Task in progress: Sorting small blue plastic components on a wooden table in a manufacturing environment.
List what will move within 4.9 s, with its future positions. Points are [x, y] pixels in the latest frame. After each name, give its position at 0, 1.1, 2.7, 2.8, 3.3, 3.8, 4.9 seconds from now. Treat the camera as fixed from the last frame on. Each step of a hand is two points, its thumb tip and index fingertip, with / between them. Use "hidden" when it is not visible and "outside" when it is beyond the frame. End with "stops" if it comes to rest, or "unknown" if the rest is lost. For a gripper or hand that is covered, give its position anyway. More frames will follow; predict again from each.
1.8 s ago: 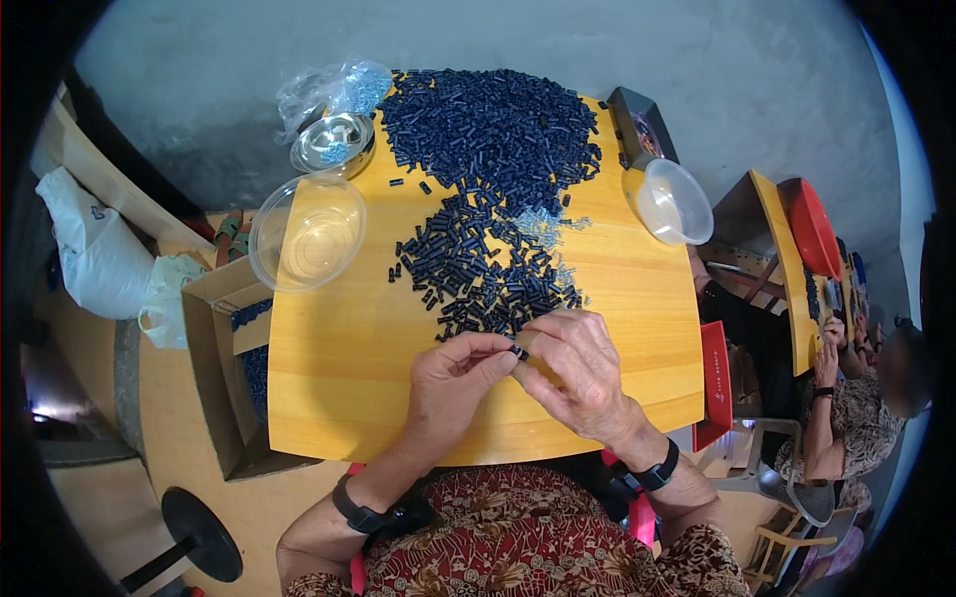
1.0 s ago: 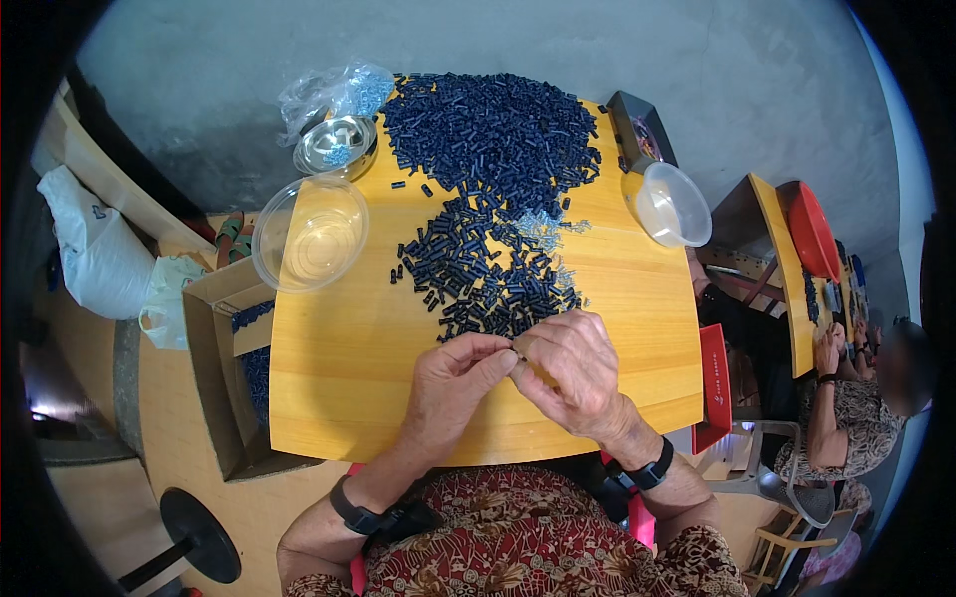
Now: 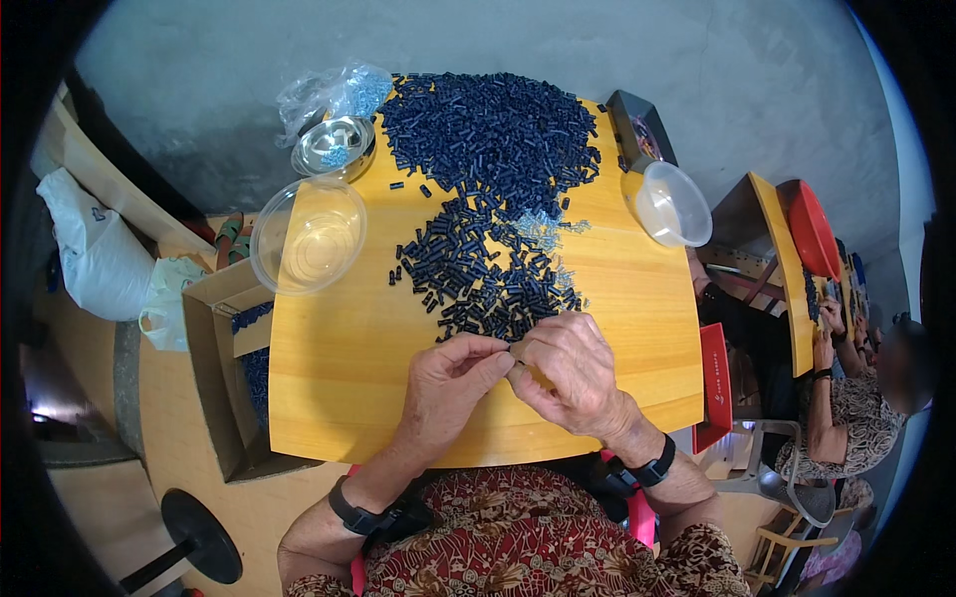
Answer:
small dark blue plastic cap: [512, 349] [495, 342] [487, 335] [494, 338] [519, 350] [526, 345] [550, 346]
small dark plastic insert: hidden hidden hidden hidden hidden [541, 358] [563, 356]
left hand: [506, 361]/[509, 349] [493, 352]/[495, 342] [483, 345]/[484, 335] [490, 349]/[489, 339] [514, 362]/[515, 346] [525, 356]/[523, 341] [551, 360]/[547, 339]
right hand: [518, 366]/[521, 348] [535, 355]/[538, 336] [534, 350]/[537, 339] [536, 352]/[538, 342] [537, 372]/[539, 364] [551, 371]/[557, 350] [562, 371]/[573, 354]

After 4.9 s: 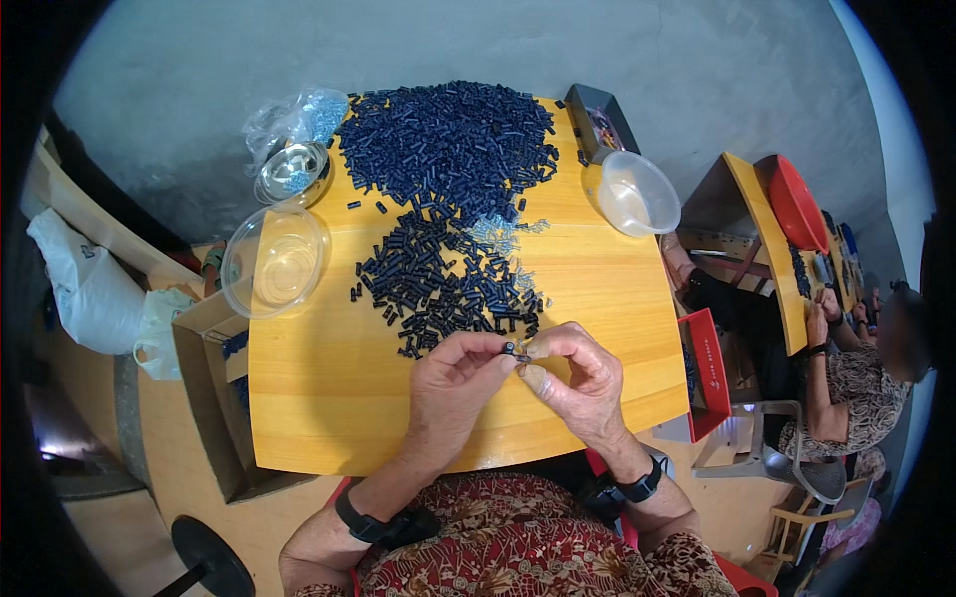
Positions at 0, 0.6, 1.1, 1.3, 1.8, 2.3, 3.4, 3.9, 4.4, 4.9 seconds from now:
small dark blue plastic cap: [508, 349] [511, 354] [506, 350] [506, 350] [504, 350] [507, 354] [518, 363] stops
left hand: [509, 363]/[504, 343] [508, 367]/[507, 351] [506, 364]/[502, 350] [506, 364]/[503, 349] [504, 364]/[498, 349] [507, 368]/[503, 352] [514, 375]/[515, 360] stops
right hand: [524, 373]/[533, 356] [525, 369]/[531, 355] [522, 369]/[527, 356] [520, 369]/[525, 361] [516, 373]/[521, 362] [523, 367]/[528, 357] [542, 362]/[544, 355] [537, 364]/[542, 354] [539, 365]/[543, 356] [540, 373]/[539, 361]

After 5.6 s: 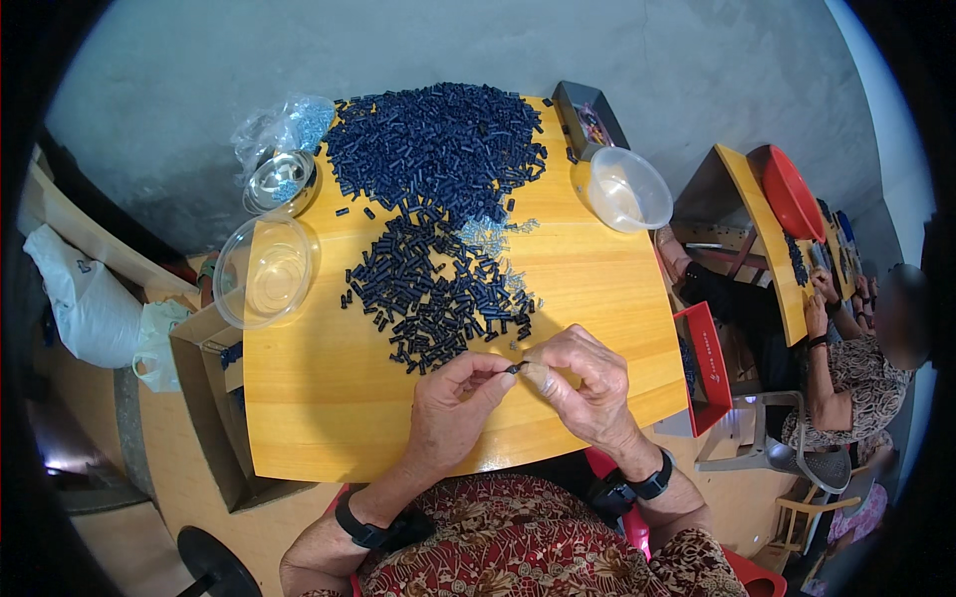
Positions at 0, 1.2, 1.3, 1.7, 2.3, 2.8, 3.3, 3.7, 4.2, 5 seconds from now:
left hand: [505, 381]/[506, 369] [506, 386]/[509, 375] [509, 387]/[511, 374] [506, 382]/[508, 372] [497, 368]/[501, 358] [498, 366]/[505, 362] [498, 368]/[509, 365] [499, 368]/[508, 364] [496, 375]/[501, 369] [469, 370]/[474, 365]
right hand: [527, 371]/[536, 363] [527, 376]/[533, 372] [529, 374]/[534, 369] [520, 377]/[528, 371] [504, 376]/[514, 348] [503, 380]/[515, 359] [504, 380]/[516, 359] [506, 378]/[519, 362] [502, 386]/[516, 360] [491, 383]/[514, 369]

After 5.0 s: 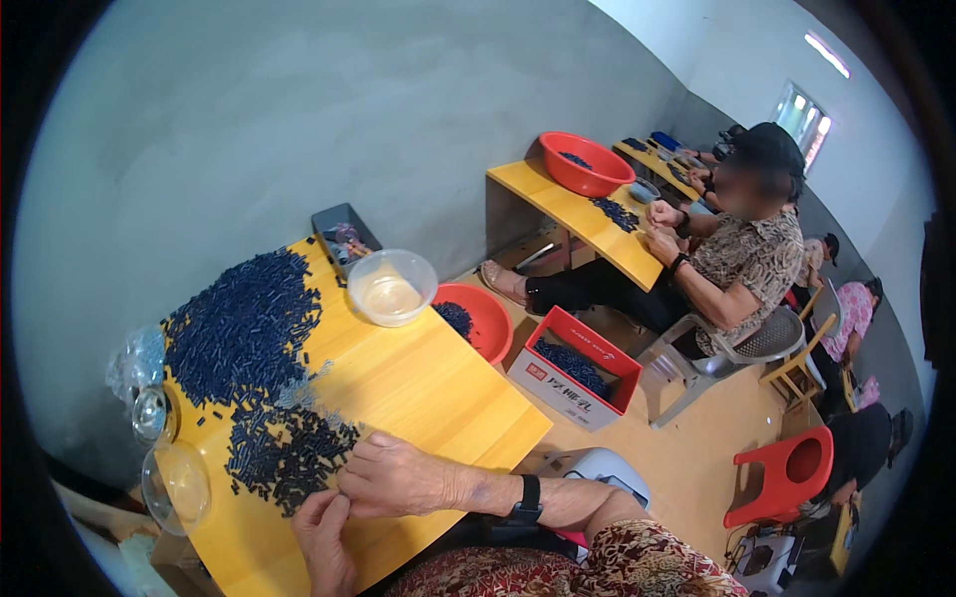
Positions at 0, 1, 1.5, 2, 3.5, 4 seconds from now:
left hand: [342, 501]/[345, 495] [348, 498]/[357, 490] [358, 500]/[368, 494] [361, 499]/[370, 493] [330, 500]/[342, 472] [306, 500]/[344, 508]
right hand: [356, 505]/[361, 488] [363, 501]/[366, 484] [364, 502]/[371, 486] [369, 499]/[378, 490] [354, 529]/[355, 509] [350, 539]/[337, 519]

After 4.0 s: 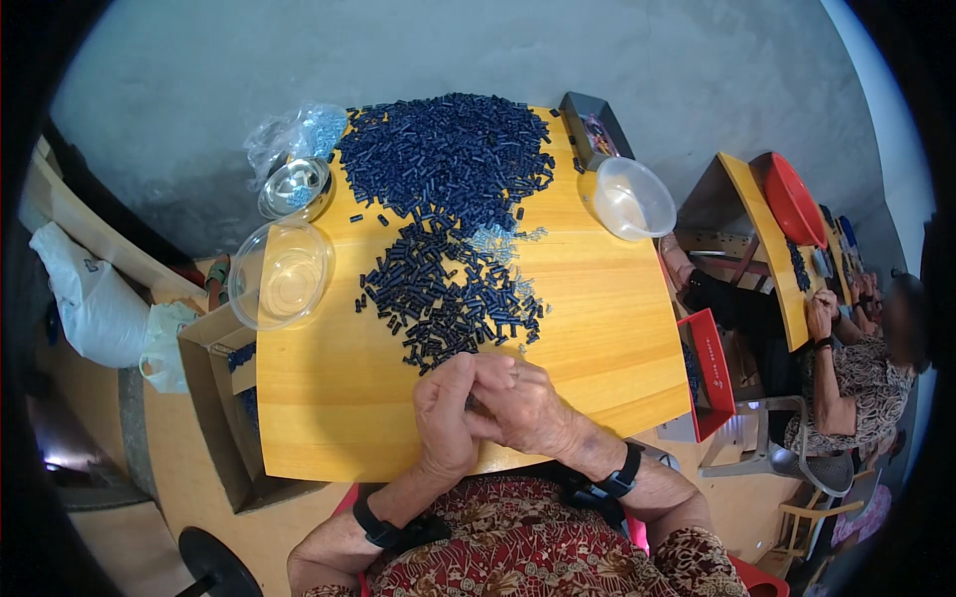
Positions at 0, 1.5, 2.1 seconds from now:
left hand: [461, 357]/[498, 385] [493, 359]/[502, 362] [504, 366]/[512, 359]
right hand: [462, 417]/[467, 391] [503, 373]/[511, 343] [506, 380]/[513, 353]

